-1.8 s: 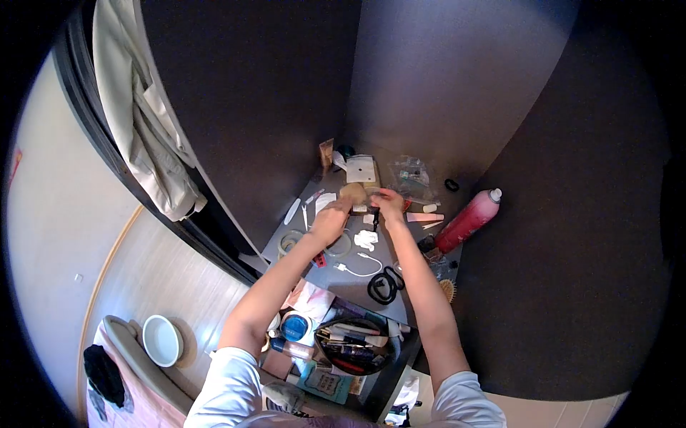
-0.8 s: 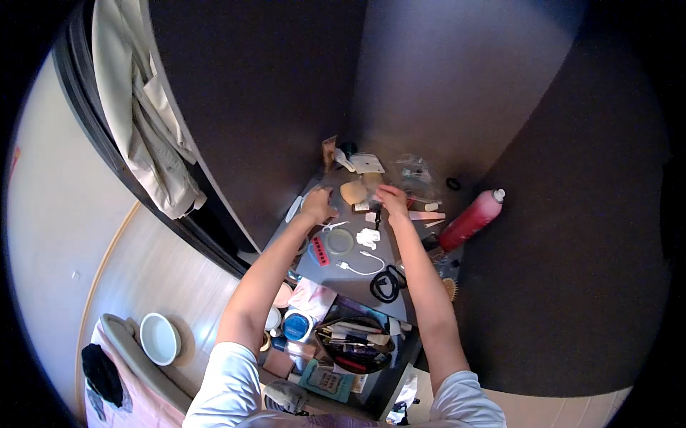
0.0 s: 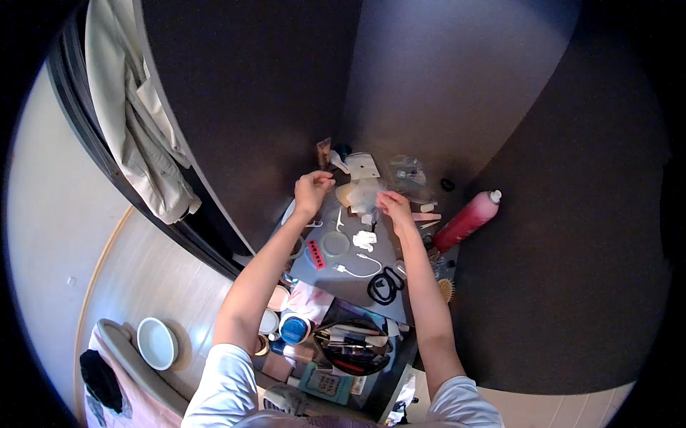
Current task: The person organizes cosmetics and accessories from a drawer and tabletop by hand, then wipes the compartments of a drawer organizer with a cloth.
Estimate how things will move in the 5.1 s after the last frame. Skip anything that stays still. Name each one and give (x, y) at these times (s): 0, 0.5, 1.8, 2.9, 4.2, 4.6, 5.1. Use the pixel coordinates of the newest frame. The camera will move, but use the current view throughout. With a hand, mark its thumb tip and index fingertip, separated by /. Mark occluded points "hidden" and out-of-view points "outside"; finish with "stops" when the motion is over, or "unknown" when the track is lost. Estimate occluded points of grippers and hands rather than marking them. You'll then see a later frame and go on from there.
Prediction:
small translucent plastic sheet: (366, 197) (357, 206) (349, 288) (376, 240) (348, 292) (354, 293) (412, 275)
left hand: (330, 182)/(330, 177) (338, 194)/(339, 188) (338, 284)/(337, 267) (328, 203)/(317, 197) (336, 289)/(337, 275) (344, 293)/(344, 289) (394, 237)/(393, 227)
right hand: (379, 194)/(377, 195) (375, 208)/(373, 205) (358, 288)/(359, 277) (388, 248)/(388, 242) (360, 292)/(363, 278) (365, 291)/(367, 284) (423, 282)/(423, 277)

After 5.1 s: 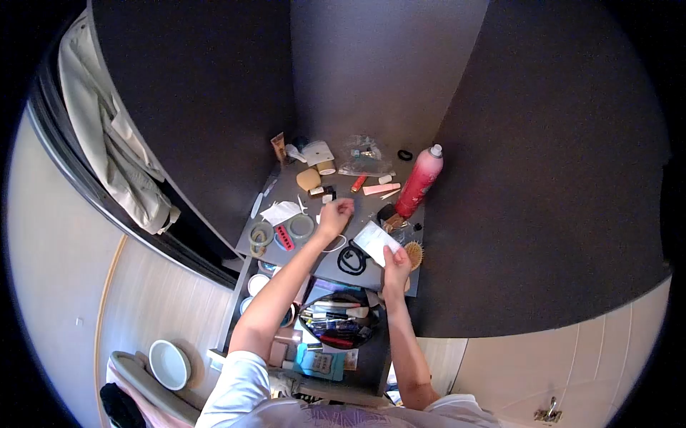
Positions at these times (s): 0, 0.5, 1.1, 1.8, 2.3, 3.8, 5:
small translucent plastic sheet: (375, 242) (382, 240) (380, 240) (348, 240) (345, 241) (354, 245) (323, 248)
left hand: (352, 209)/(350, 201) (372, 208)/(362, 191) (359, 199)/(351, 194) (334, 241)/(333, 229) (290, 199)/(286, 194) (295, 195)/(290, 189) (301, 245)/(301, 246)
right hand: (386, 247)/(387, 243) (394, 246)/(393, 243) (392, 246)/(390, 243) (361, 245)/(361, 241) (355, 245)/(355, 241) (364, 251)/(363, 247) (329, 257)/(331, 248)

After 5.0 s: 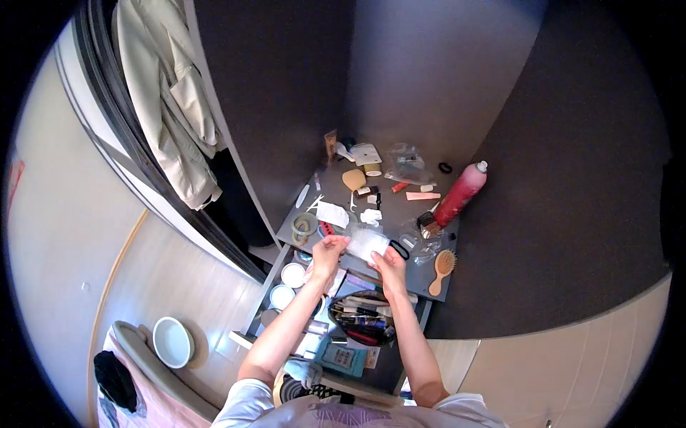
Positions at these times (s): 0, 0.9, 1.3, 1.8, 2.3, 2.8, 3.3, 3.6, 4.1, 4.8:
small translucent plastic sheet: (368, 244) (355, 256) (359, 247) (361, 253) (362, 252) (359, 250) (353, 251) (356, 256) (368, 287) (393, 326)
left hand: (347, 239)/(346, 239) (345, 252)/(343, 249) (341, 238)/(341, 238) (341, 237)/(342, 237) (345, 252)/(346, 251) (346, 250)/(337, 238) (345, 255)/(340, 246) (346, 256)/(344, 253) (356, 289)/(355, 287) (354, 376)/(365, 360)
right hand: (373, 253)/(374, 245) (363, 256)/(366, 249) (363, 255)/(364, 245) (366, 261)/(367, 251) (364, 260)/(366, 251) (368, 256)/(368, 249) (365, 257)/(366, 247) (365, 257)/(367, 250) (379, 290)/(377, 287) (404, 331)/(401, 328)

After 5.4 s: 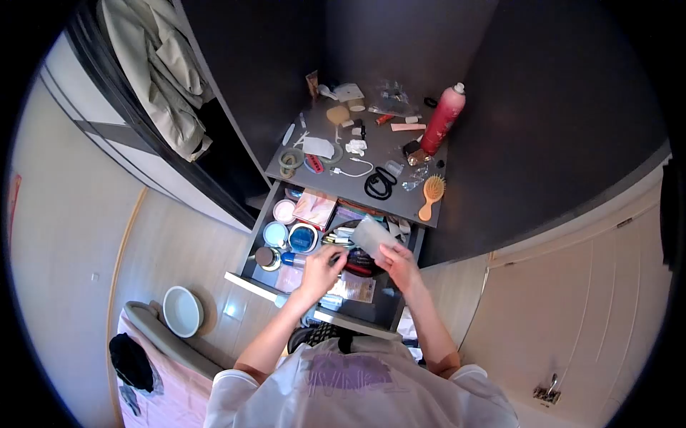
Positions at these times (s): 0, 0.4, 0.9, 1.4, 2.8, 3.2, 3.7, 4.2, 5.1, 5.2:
teal pouch with white label: (334, 261) (344, 260) (339, 248) (335, 246) (336, 253) (335, 258) (350, 285) (343, 291) stops
left hand: (345, 257)/(342, 250) (364, 277)/(354, 252) (361, 271)/(338, 223) (349, 260)/(334, 222) (356, 266)/(337, 229) (357, 274)/(346, 232) (334, 273)/(337, 268) (338, 277)/(338, 273) (336, 198)/(334, 194) (340, 174)/(338, 169)
right hand: (384, 246)/(380, 244) (370, 246)/(362, 242) (391, 235)/(387, 231) (381, 250)/(377, 243) (351, 253)/(352, 247) (354, 256)/(352, 250) (372, 279)/(369, 274) (368, 283)/(368, 279) (374, 206)/(373, 202) (371, 176)/(370, 172)

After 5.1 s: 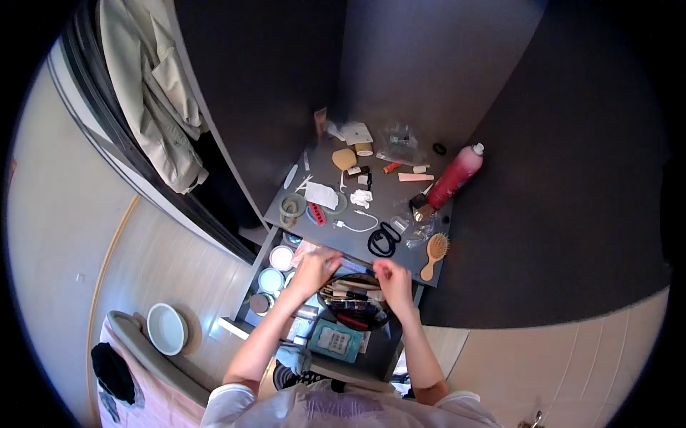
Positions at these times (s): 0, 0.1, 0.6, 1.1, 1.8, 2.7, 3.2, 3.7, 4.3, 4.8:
small dark cosmetic tubes: (357, 171) (357, 171) (362, 169) (360, 174) (379, 307) (383, 342) (379, 336) stops
left hand: (340, 261)/(338, 255) (346, 234)/(344, 227) (355, 178)/(356, 174) (354, 184)/(352, 167) (381, 316)/(388, 300) (382, 339)/(388, 331) (371, 329)/(374, 324) (340, 203)/(338, 194) (334, 162)/(334, 157) (336, 164)/(333, 157)
right hand: (378, 268)/(377, 263) (378, 237)/(376, 232) (368, 182)/(367, 176) (366, 178)/(372, 169) (386, 309)/(389, 299) (382, 348)/(383, 340) (379, 333)/(381, 326) (369, 196)/(371, 192) (353, 161)/(357, 156) (360, 164)/(364, 159)

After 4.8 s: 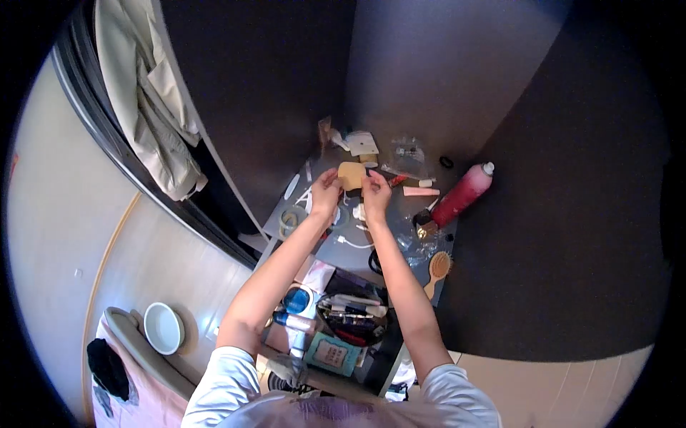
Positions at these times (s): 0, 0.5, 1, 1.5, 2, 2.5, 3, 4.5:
beige makeup puff: (352, 175) (354, 272) (356, 311) stops
left hand: (339, 177)/(336, 170) (344, 283)/(340, 269) (348, 319)/(344, 307) (349, 323)/(348, 309) (346, 313)/(345, 302) (368, 220)/(369, 210) (355, 164)/(350, 156) (357, 156)/(357, 150)
right hand: (364, 177)/(368, 172) (364, 278)/(367, 265) (363, 319)/(369, 307) (363, 321)/(369, 311) (369, 317)/(375, 307) (376, 207)/(379, 202) (375, 157)/(379, 150) (368, 153)/(373, 146)

